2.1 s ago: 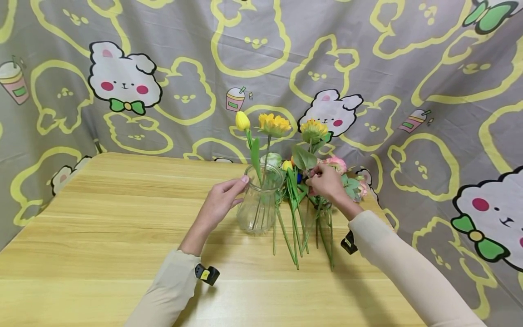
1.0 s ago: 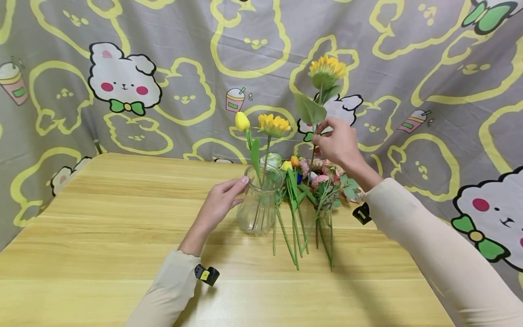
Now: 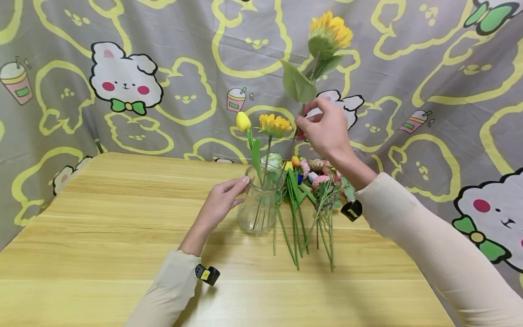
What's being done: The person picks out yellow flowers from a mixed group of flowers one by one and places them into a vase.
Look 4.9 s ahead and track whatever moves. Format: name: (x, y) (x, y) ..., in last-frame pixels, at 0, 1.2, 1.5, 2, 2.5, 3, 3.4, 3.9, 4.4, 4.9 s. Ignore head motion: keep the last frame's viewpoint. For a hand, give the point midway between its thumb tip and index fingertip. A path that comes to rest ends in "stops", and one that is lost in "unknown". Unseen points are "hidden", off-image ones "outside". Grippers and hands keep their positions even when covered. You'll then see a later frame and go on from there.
yellow sunflower with large leaves: (311, 80) (288, 133) (287, 135) (285, 136) (280, 138) (282, 138) stops
right hand: (299, 116) (278, 169) (275, 170) (273, 170) (272, 173) (275, 169) (282, 164) (289, 165) (295, 176) (293, 197)

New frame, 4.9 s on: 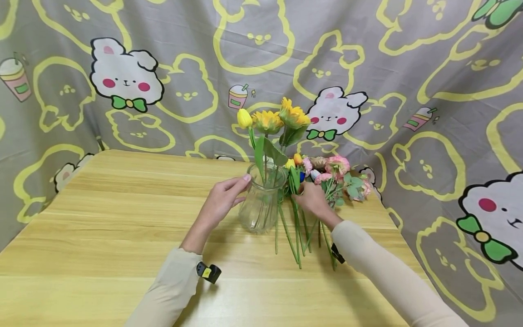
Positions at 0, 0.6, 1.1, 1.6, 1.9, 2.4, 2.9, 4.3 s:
yellow tulip: (293, 188) (293, 188) (295, 187) (296, 186) (296, 184) (297, 179) (305, 172) (323, 146)
right hand: (296, 195) (296, 212) (296, 209) (297, 206) (298, 203) (299, 195) (304, 190) (317, 164)

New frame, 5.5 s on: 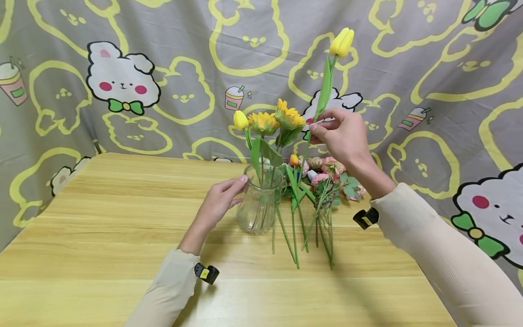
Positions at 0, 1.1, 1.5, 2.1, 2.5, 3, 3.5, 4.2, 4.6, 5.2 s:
yellow tulip: (324, 95) (288, 116) (281, 130) (277, 147) (273, 151) (271, 153) stops
right hand: (312, 124) (280, 142) (274, 154) (269, 172) (267, 178) (265, 177) (267, 175) (282, 170) (295, 165) (300, 180)

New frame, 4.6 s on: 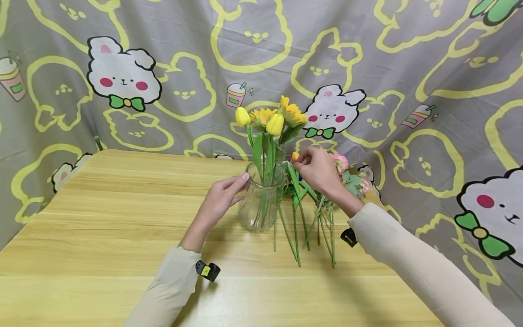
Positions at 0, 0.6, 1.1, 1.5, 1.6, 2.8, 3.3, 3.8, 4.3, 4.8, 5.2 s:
orange-yellow tulip: (295, 180) (295, 180) (295, 180) (295, 180) (295, 180) (297, 180) (296, 179) (298, 172) (302, 163) (308, 151) (314, 134)
right hand: (297, 163) (302, 178) (302, 193) (301, 198) (301, 200) (305, 202) (308, 200) (301, 192) (304, 181) (309, 168) (313, 153)

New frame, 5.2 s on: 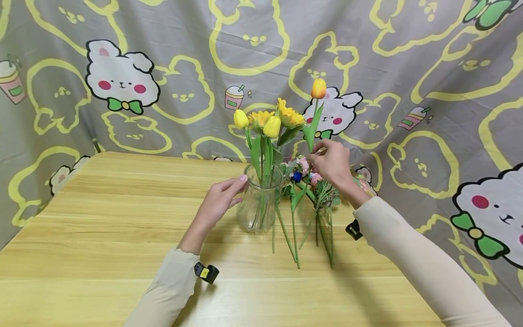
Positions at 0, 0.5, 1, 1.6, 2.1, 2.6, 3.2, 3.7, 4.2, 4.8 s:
orange-yellow tulip: (311, 136) (318, 117) (323, 95) (302, 111) (288, 135) (283, 150) (282, 157) stops
right hand: (311, 155) (318, 134) (319, 112) (298, 128) (285, 149) (280, 165) (277, 170) (280, 169) (280, 168) (278, 175)

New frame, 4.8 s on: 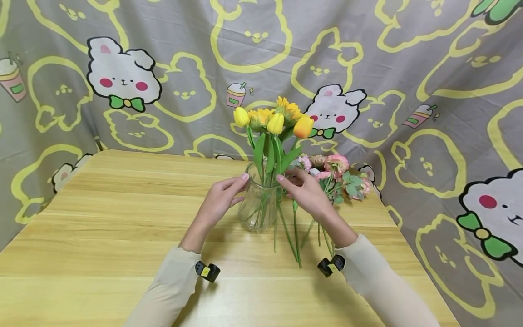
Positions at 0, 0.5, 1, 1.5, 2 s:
right hand: (280, 174) (276, 184) (277, 185) (278, 180) (278, 178)

